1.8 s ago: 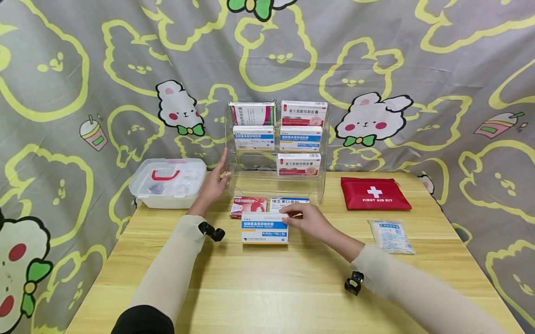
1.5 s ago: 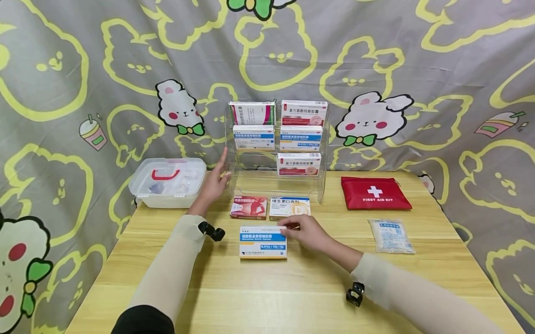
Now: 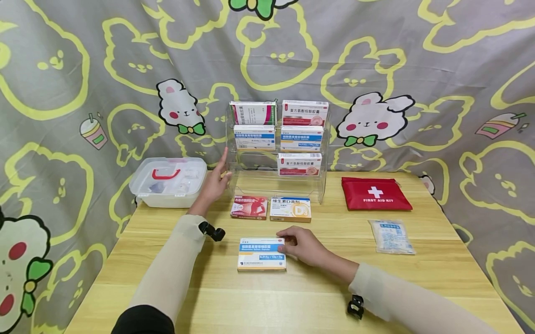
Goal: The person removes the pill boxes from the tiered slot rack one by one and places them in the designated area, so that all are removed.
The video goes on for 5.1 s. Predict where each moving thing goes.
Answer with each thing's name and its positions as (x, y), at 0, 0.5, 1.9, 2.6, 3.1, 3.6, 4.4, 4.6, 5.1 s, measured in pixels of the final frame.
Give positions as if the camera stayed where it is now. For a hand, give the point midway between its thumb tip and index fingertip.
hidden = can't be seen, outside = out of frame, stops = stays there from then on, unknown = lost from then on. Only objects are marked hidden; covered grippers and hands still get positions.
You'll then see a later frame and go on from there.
blue and white pill box: (262, 254) (262, 255) (254, 242) (249, 233) stops
right hand: (277, 244) (273, 261) (264, 250) (259, 240) (258, 237) (258, 237) (269, 220) (274, 210) (290, 183)

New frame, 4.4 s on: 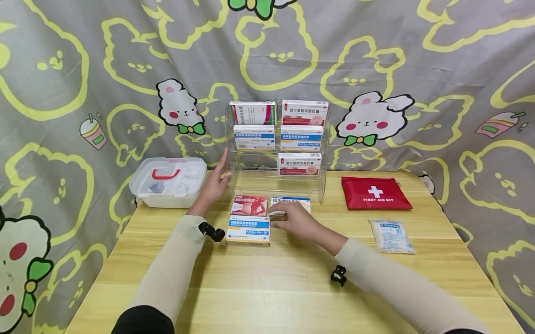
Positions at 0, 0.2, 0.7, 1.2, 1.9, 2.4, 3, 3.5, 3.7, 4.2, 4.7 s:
right hand: (268, 219) (274, 210) (290, 183) (303, 159) (306, 157) (306, 160) (305, 161) (306, 156) (307, 155) (307, 149) (307, 149)

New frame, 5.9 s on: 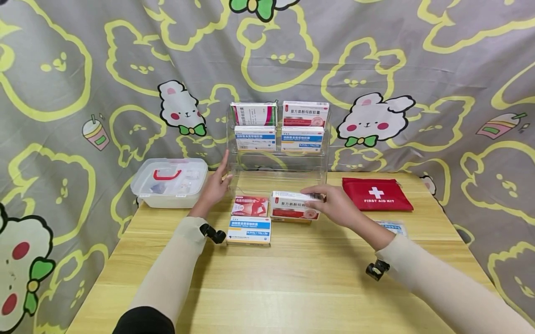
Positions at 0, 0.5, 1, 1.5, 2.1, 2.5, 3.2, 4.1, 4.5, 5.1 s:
red and white pill box: (296, 205) (299, 233) (302, 245) (302, 245) (301, 247) (302, 247) (301, 248) (296, 237) (295, 234) (295, 232)
right hand: (304, 200) (307, 223) (309, 233) (308, 239) (309, 240) (309, 239) (308, 256) (303, 246) (301, 241) (301, 240)

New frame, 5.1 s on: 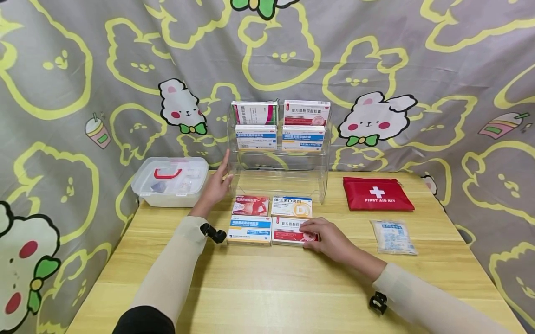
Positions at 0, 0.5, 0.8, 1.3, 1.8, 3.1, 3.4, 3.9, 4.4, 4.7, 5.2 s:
right hand: (302, 239) (301, 235) (300, 226) (290, 198) (279, 161) (272, 125) stops

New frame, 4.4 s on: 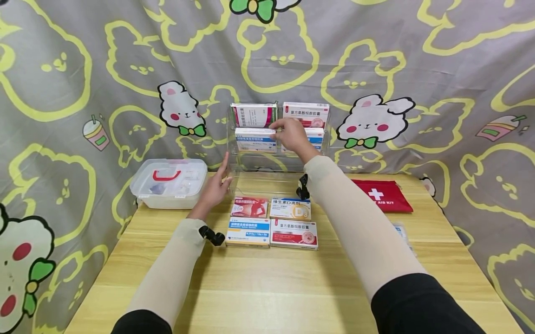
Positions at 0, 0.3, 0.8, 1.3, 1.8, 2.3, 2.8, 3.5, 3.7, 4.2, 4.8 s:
blue and white pill box with barcode: (256, 140) (257, 140) (257, 138) (258, 134) (258, 131) (257, 129) (259, 144) (261, 188) (262, 205) (261, 240) (257, 267)
right hand: (270, 131) (270, 131) (270, 127) (272, 124) (273, 120) (273, 118) (275, 133) (278, 179) (279, 194) (277, 228) (273, 255)

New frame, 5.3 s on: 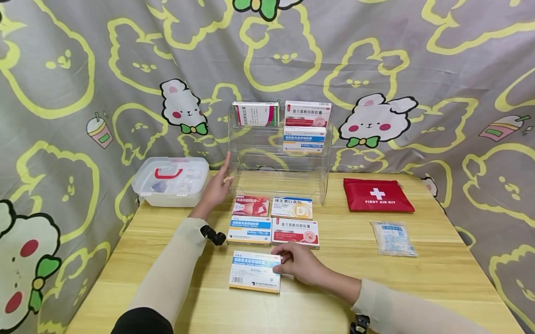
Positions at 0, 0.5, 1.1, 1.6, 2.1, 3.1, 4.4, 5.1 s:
blue and white pill box with barcode: (255, 272) (255, 272) (254, 273) (254, 273) (252, 269) (248, 260) stops
right hand: (271, 266) (271, 266) (271, 265) (267, 282) (264, 277) (259, 267) (279, 206) (302, 147)

